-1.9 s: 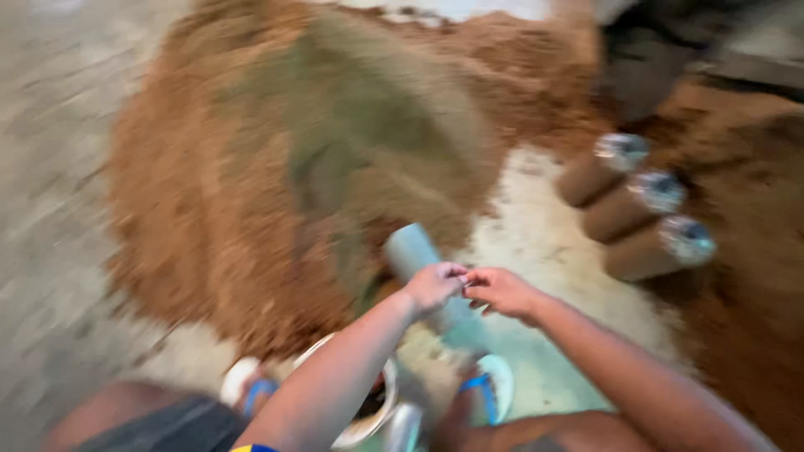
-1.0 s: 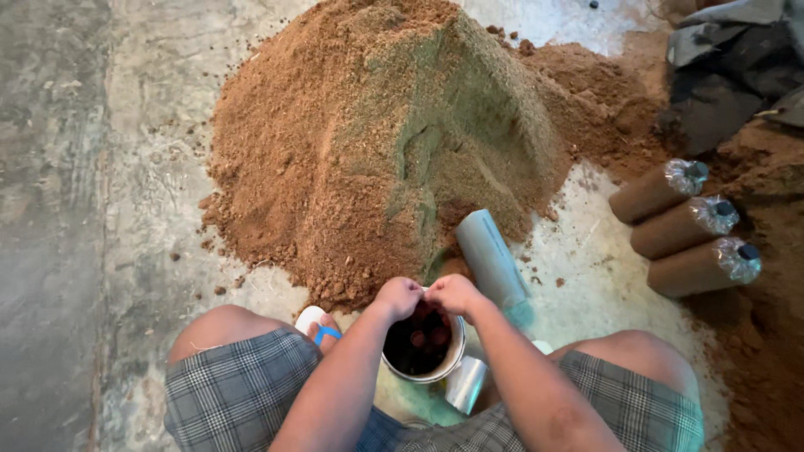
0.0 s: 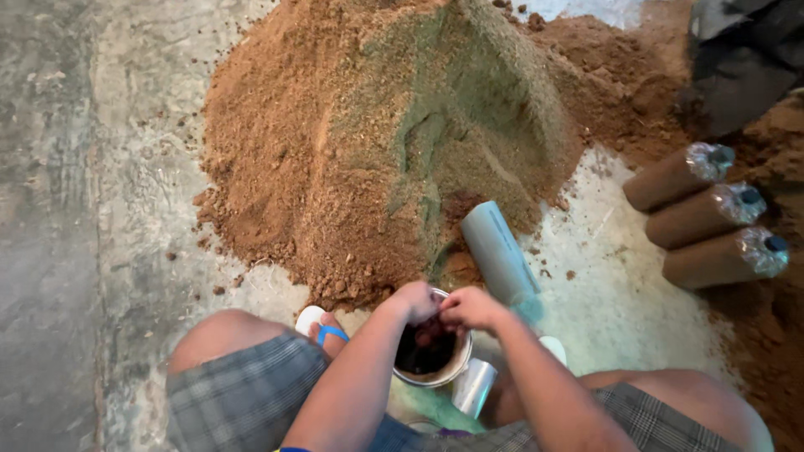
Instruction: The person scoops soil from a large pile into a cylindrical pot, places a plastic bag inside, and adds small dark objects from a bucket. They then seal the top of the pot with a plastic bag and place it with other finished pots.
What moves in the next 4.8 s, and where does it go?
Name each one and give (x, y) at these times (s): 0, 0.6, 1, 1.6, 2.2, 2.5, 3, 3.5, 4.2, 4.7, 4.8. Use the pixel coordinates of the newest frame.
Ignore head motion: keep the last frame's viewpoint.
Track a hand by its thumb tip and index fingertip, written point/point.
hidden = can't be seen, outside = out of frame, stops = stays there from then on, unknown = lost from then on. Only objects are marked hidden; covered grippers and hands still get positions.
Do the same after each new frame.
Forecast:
clear plastic bag: hidden (474, 393) (484, 392) (478, 379) (481, 379) (491, 378) (495, 374) (503, 331) (459, 220) (454, 209) (462, 226)
left hand: (439, 304)/(436, 308) (493, 383)/(477, 362) (500, 386)/(479, 372) (485, 371)/(474, 362) (496, 374)/(495, 349) (497, 363)/(488, 342) (493, 349)/(491, 347) (487, 319)/(483, 314) (425, 188)/(418, 177) (389, 183)/(384, 177) (400, 197)/(392, 185)
right hand: (442, 318)/(440, 315) (485, 384)/(497, 373) (487, 361)/(491, 365) (489, 365)/(492, 352) (497, 356)/(499, 354) (500, 346)/(502, 345) (505, 342)/(509, 341) (525, 297)/(527, 299) (486, 223)/(488, 229) (506, 234)/(507, 241) (517, 231)/(517, 239)

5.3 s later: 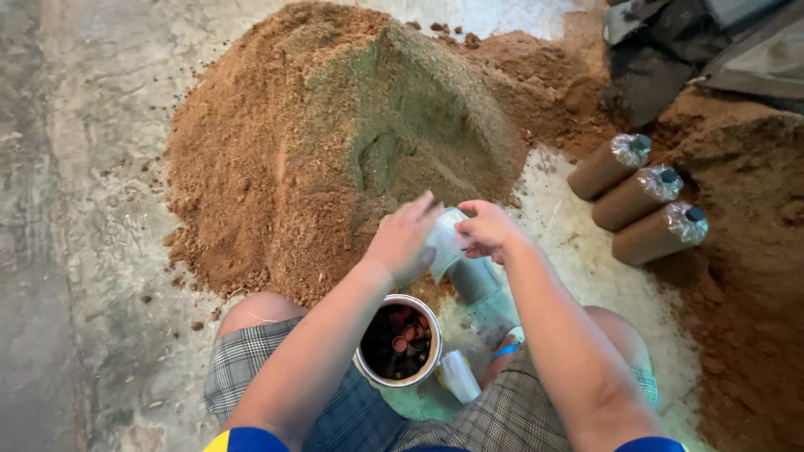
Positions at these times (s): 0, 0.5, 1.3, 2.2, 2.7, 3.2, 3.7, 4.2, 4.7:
grey plastic pipe: (470, 267) (470, 267) (470, 267) (470, 267) (459, 261) (455, 255) (435, 250) (444, 228) (436, 208)
clear plastic bag: (446, 240) (428, 213) (436, 231) (432, 160) (422, 205) (424, 198) (399, 186) (416, 183) (402, 174)
left hand: (431, 250)/(442, 208) (431, 223)/(418, 224) (442, 219)/(427, 216) (417, 180)/(418, 170) (429, 228)/(425, 229) (426, 220)/(417, 214) (389, 190)/(378, 190) (406, 191)/(395, 185) (391, 174)/(382, 164)
right hand: (455, 227)/(460, 206) (443, 207)/(453, 195) (438, 233)/(451, 242) (483, 175)/(479, 170) (444, 274)/(475, 242) (438, 260)/(468, 229) (440, 256)/(437, 222) (427, 232)/(470, 186) (416, 223)/(459, 168)

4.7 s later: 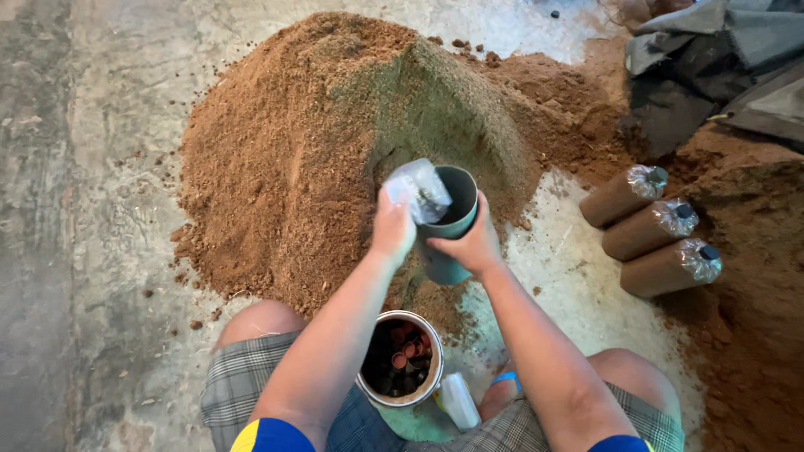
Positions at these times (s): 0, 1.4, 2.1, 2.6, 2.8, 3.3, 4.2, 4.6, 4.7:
grey plastic pipe: (448, 226) (449, 273) (448, 284) (449, 271) (449, 275) (459, 277) (449, 272) stops
clear plastic bag: (417, 190) (404, 190) (427, 180) (461, 173) (458, 181) (454, 178) (446, 158) (451, 150) (453, 148)
left hand: (406, 189)/(397, 178) (415, 208)/(403, 200) (443, 227)/(392, 195) (455, 238)/(408, 202) (461, 251)/(408, 196) (457, 253)/(408, 203) (443, 227)/(412, 204) stops
right hand: (427, 240)/(474, 187) (443, 279)/(449, 221) (437, 274)/(456, 214) (440, 261)/(462, 201) (442, 268)/(462, 204) (448, 267)/(471, 206) (452, 236)/(489, 196) (496, 211)/(484, 207) (507, 205)/(486, 207)

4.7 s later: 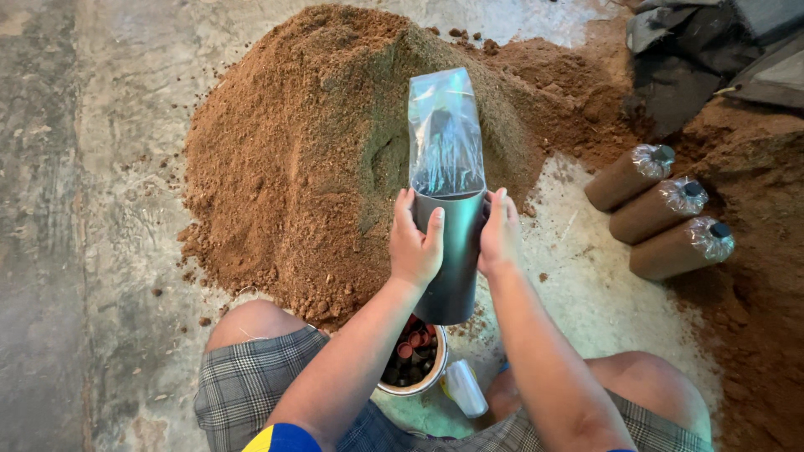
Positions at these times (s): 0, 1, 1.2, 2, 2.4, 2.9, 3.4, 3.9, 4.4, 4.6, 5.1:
clear plastic bag: (446, 133) (449, 144) (453, 159) (460, 147) (463, 141) (471, 133) (475, 126) (475, 126) (471, 127) (476, 126) (460, 134)
left hand: (438, 213)/(408, 190) (407, 195)/(412, 199) (409, 188)/(427, 210) (420, 195)/(429, 196) (417, 206)/(424, 194) (417, 196)/(422, 179) (412, 197)/(423, 176) (416, 194)/(421, 176) (426, 196)/(424, 181) (434, 199)/(426, 178) (454, 202)/(429, 191)
right hand: (503, 189)/(483, 193) (495, 186)/(471, 206) (497, 178)/(465, 203) (499, 189)/(473, 182) (495, 194)/(484, 174) (497, 195)/(490, 172) (502, 193)/(493, 165) (493, 201)/(495, 171) (491, 198)/(494, 169) (489, 203)/(498, 170) (485, 197)/(492, 170)

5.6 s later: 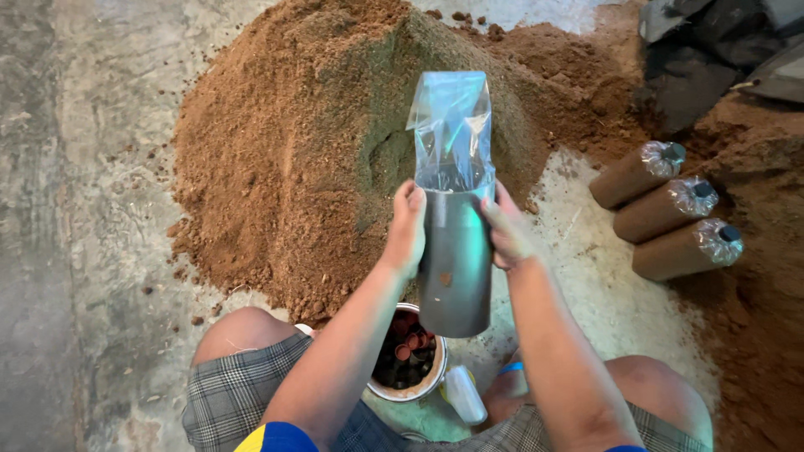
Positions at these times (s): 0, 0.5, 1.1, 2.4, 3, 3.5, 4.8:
grey plastic pipe: (455, 257) (454, 253) (416, 231) (481, 300) (453, 258) (450, 225) (492, 149)
clear plastic bag: (452, 133) (464, 142) (501, 207) (542, 370) (488, 340) (485, 307) (495, 274)
left hand: (421, 188)/(415, 184) (446, 189)/(442, 196) (432, 266)/(426, 200) (510, 312)/(481, 336) (483, 277)/(443, 290) (471, 244)/(434, 244) (516, 233)/(454, 164)
right hand: (478, 199)/(478, 171) (461, 201)/(483, 172) (441, 252)/(479, 194) (500, 330)/(508, 310) (459, 298)/(472, 270) (462, 263)/(476, 235) (481, 226)/(532, 150)

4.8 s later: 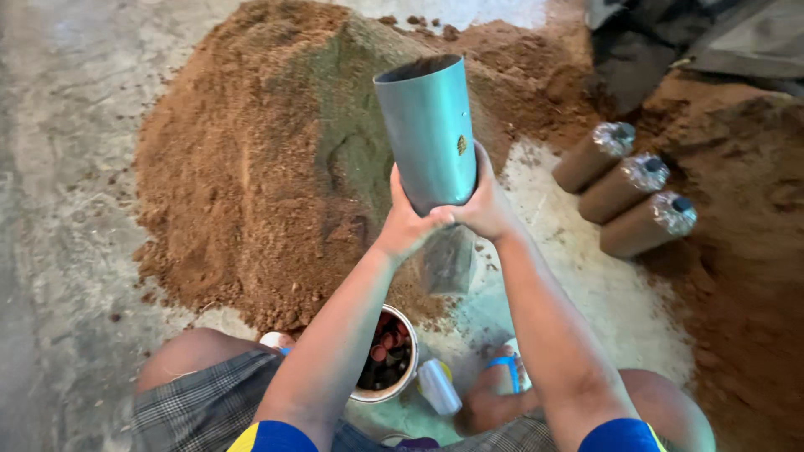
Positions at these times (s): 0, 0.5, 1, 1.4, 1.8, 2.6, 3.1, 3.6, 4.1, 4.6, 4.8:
grey plastic pipe: (428, 136) (471, 222) (453, 243) (434, 203) (419, 178) (420, 108) (456, 169) (452, 242) (427, 197) (399, 144) (395, 135)
clear plastic bag: (446, 257) (510, 287) (496, 316) (467, 274) (447, 240) (420, 212) (498, 291) (502, 323) (470, 269) (430, 221) (424, 212)
left hand: (458, 214)/(397, 155) (508, 258)/(473, 256) (481, 274)/(445, 277) (458, 234)/(418, 221) (437, 205)/(395, 188) (428, 183)/(377, 129) (493, 229)/(435, 199) (485, 269)/(451, 267) (451, 223)/(416, 217) (417, 182)/(377, 162) (418, 178)/(371, 154)
right hand: (425, 211)/(470, 134) (484, 256)/(499, 235) (462, 268)/(470, 256) (443, 228)/(452, 203) (425, 202)/(440, 168) (409, 189)/(444, 108) (464, 219)/(476, 167) (464, 268)/(470, 246) (438, 228)/(441, 199) (405, 177)/(418, 138) (404, 173)/(420, 128)

